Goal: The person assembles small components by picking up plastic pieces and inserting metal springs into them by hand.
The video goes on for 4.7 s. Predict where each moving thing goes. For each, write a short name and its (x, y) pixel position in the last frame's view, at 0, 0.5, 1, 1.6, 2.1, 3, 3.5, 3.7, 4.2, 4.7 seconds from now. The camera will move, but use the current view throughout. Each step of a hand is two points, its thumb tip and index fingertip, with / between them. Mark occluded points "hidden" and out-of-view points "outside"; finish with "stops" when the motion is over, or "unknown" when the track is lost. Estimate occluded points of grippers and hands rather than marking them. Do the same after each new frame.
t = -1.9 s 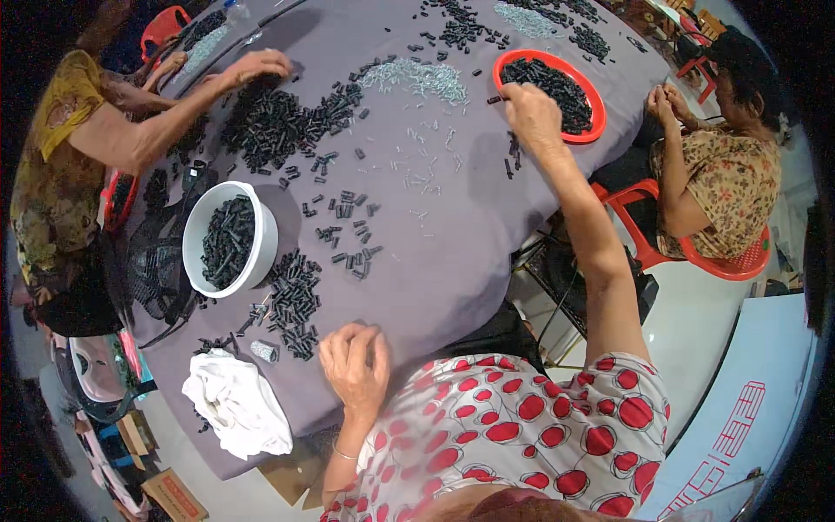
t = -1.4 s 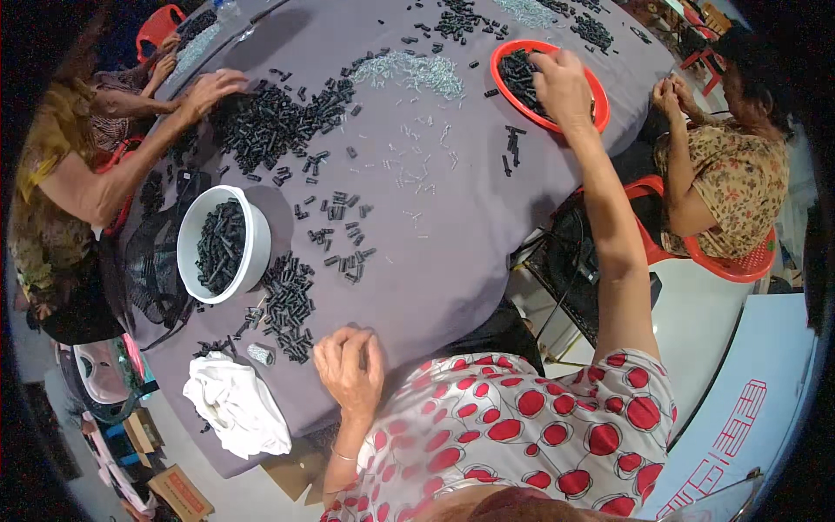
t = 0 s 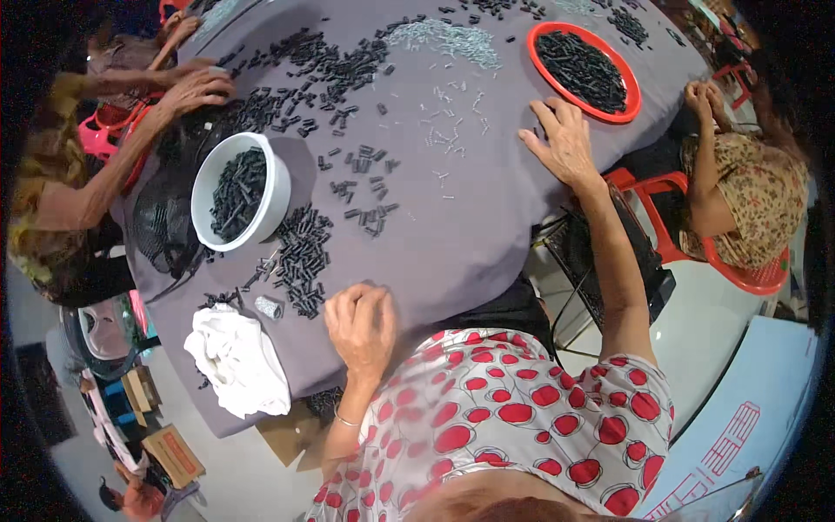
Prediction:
handful of black plastic pieces: hidden (552, 128) (551, 126) (469, 187) (378, 259) (382, 253) (381, 253) (378, 248) hidden hidden
right hand: (528, 133)/(537, 105) (541, 130)/(546, 111) (540, 126)/(541, 106) (389, 226)/(366, 223) (366, 258)/(353, 245) (364, 245)/(354, 242) (362, 246)/(354, 243) (359, 242)/(352, 239) (346, 369)/(338, 356) outside

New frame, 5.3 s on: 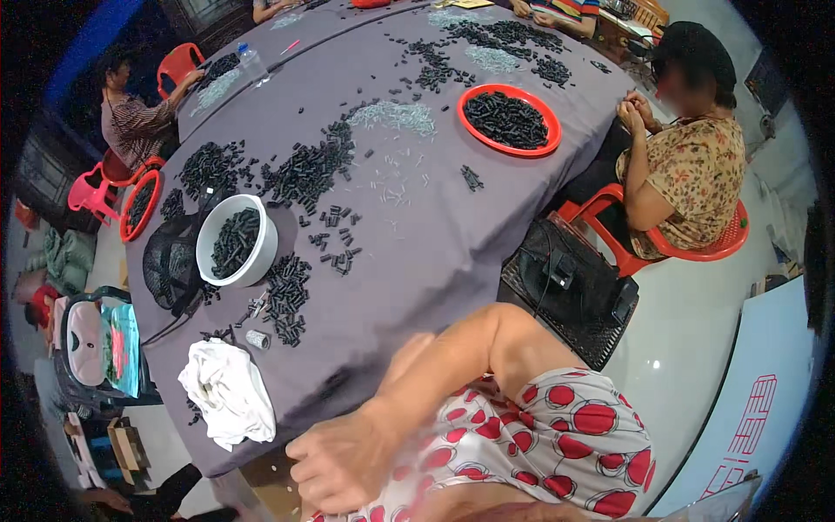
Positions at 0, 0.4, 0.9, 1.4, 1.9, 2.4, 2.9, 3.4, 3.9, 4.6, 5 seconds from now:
small cluster of black plastic tubes: (334, 238) (334, 238) (334, 238) (334, 238) (334, 238) (334, 238) (328, 255) (339, 264) (336, 259) (336, 265) (344, 261)
left hand: (446, 316)/(470, 322) (439, 321)/(470, 325) (425, 332)/(468, 332) (369, 370)/(420, 358) (317, 328)/(374, 313) (364, 296)/(359, 281) (367, 312)/(362, 303) (370, 308)/(363, 300) (370, 312)/(362, 301) (370, 314)/(363, 303) (359, 312)/(352, 308)
right hand: (337, 509)/(335, 490) (338, 504)/(338, 486) (340, 512)/(341, 497) (343, 504)/(342, 492) (324, 473)/(322, 455) (358, 201)/(351, 197) (343, 254)/(329, 242) (333, 256)/(317, 240) (370, 276)/(349, 263) (366, 285)/(349, 272) (364, 306)/(347, 293)

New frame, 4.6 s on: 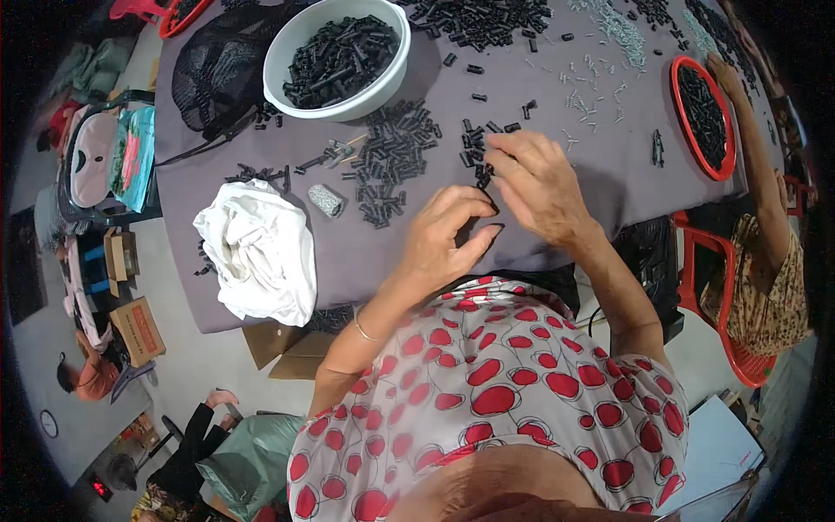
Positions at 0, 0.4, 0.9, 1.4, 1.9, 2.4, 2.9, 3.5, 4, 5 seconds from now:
black plastic tube: hidden hidden hidden hidden hidden (511, 126) (501, 199) (501, 215) (490, 242) (489, 211)
left hand: (486, 226)/(487, 211) (478, 220)/(474, 213) (457, 228)/(458, 211) (462, 236)/(461, 217) (467, 235)/(462, 217) (470, 237)/(464, 217) (489, 210)/(488, 195) (477, 220)/(492, 213) (485, 251)/(495, 242) (481, 217)/(486, 208)
right hand: (498, 190)/(488, 164) (484, 212)/(470, 186) (583, 146)/(585, 136) (535, 118)/(532, 106) (531, 133)/(526, 122) (521, 135)/(516, 123) (518, 210)/(514, 194) (510, 228)/(508, 211) (504, 240)/(507, 232) (578, 145)/(578, 141)

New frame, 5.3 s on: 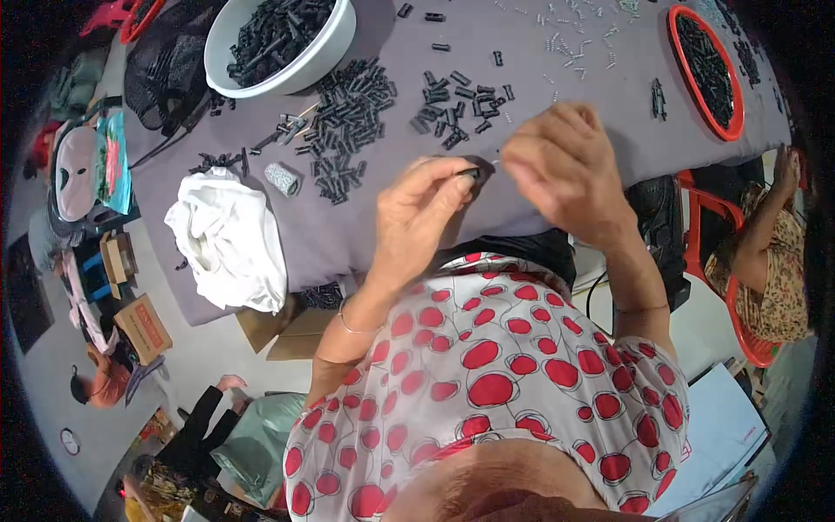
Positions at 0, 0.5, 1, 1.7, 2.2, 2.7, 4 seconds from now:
black plastic tube: (470, 172) (466, 187) (447, 179) (461, 187) (459, 168) (462, 174) (463, 175)
small metal spring: (497, 162) (474, 187) hidden hidden hidden hidden hidden
small metal spring: hidden hidden hidden (520, 87) (478, 148) (470, 166) (471, 166)
left hand: (465, 185)/(470, 171) (461, 198)/(469, 185) (432, 185)/(451, 179) (446, 191)/(462, 183) (446, 177)/(460, 165) (447, 182)/(462, 172) (457, 186)/(464, 177)
right hand: (518, 160)/(521, 150) (489, 199)/(488, 185) (552, 117)/(548, 103) (521, 95)/(521, 86) (487, 152)/(486, 138) (483, 173)/(479, 160) (481, 175)/(483, 168)

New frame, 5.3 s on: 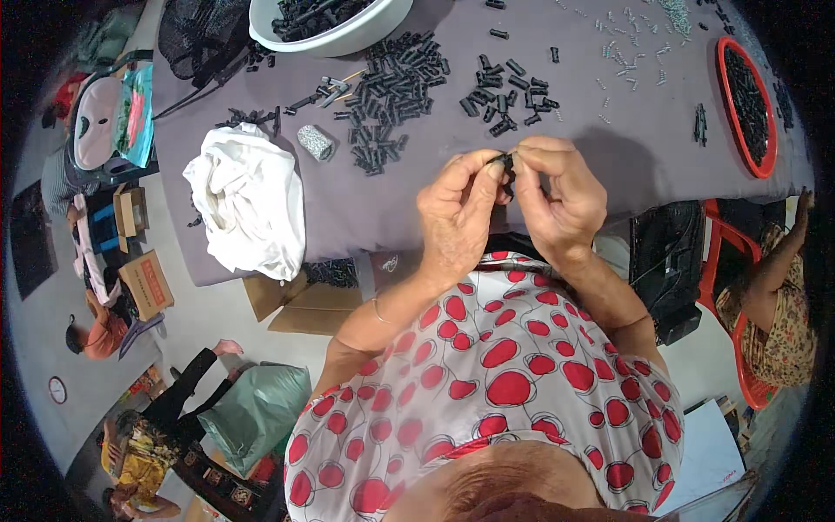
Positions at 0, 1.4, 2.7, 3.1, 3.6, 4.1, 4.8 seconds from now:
handful of black plastic pieces: hidden hidden (532, 184) (532, 181) (520, 190) stops
left hand: (497, 169)/(504, 161) (494, 165)/(504, 157) (477, 151)/(506, 154) (493, 161)/(515, 166) stops
right hand: (517, 162)/(522, 156) (511, 159)/(520, 156) (498, 172)/(515, 139) (510, 172)/(519, 143) (498, 184)/(509, 149) (495, 188)/(505, 143) (500, 183)/(509, 149)

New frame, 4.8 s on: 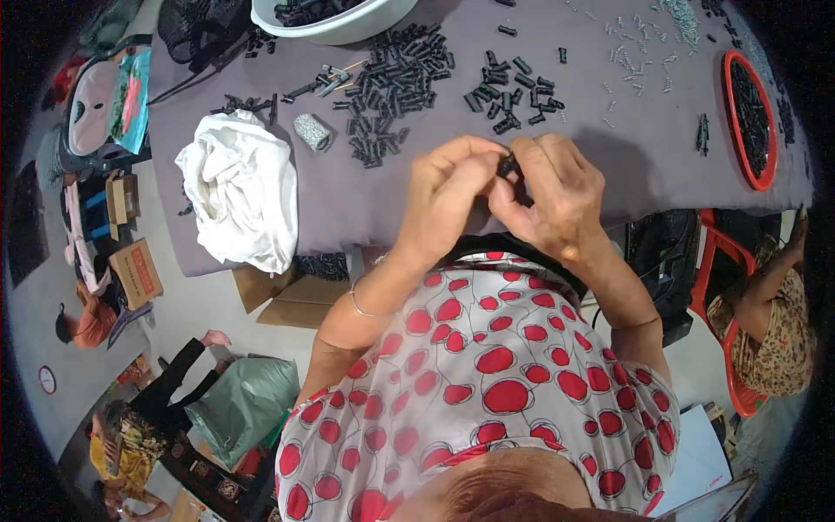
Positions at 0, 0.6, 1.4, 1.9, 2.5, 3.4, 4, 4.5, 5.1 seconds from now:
handful of black plastic pieces: (522, 192) (522, 189) (548, 171) (550, 168) (545, 169) (620, 104) (599, 161) (569, 174) hidden
black plastic tube: (505, 166) (506, 165) (497, 151) hidden hidden hidden hidden hidden hidden
small metal spring: hidden hidden hidden hidden hidden hidden (564, 122) (531, 145) hidden
black plastic tube: hidden hidden hidden hidden hidden hidden (501, 127) (502, 126) (506, 158)
left hand: (492, 160)/(505, 167) (486, 165)/(494, 169) (474, 150)/(481, 150) outside (486, 121)/(488, 103) (470, 127)/(481, 104) (484, 140)/(484, 124) (475, 141)/(483, 126) (495, 172)/(488, 131)
right hand: (500, 182)/(511, 148) (507, 179)/(515, 152) (521, 156)/(531, 125) (526, 141)/(532, 126) (523, 144)/(527, 135) (607, 91)/(610, 91) (574, 138)/(577, 127) (541, 157)/(542, 145) (535, 167)/(536, 155)

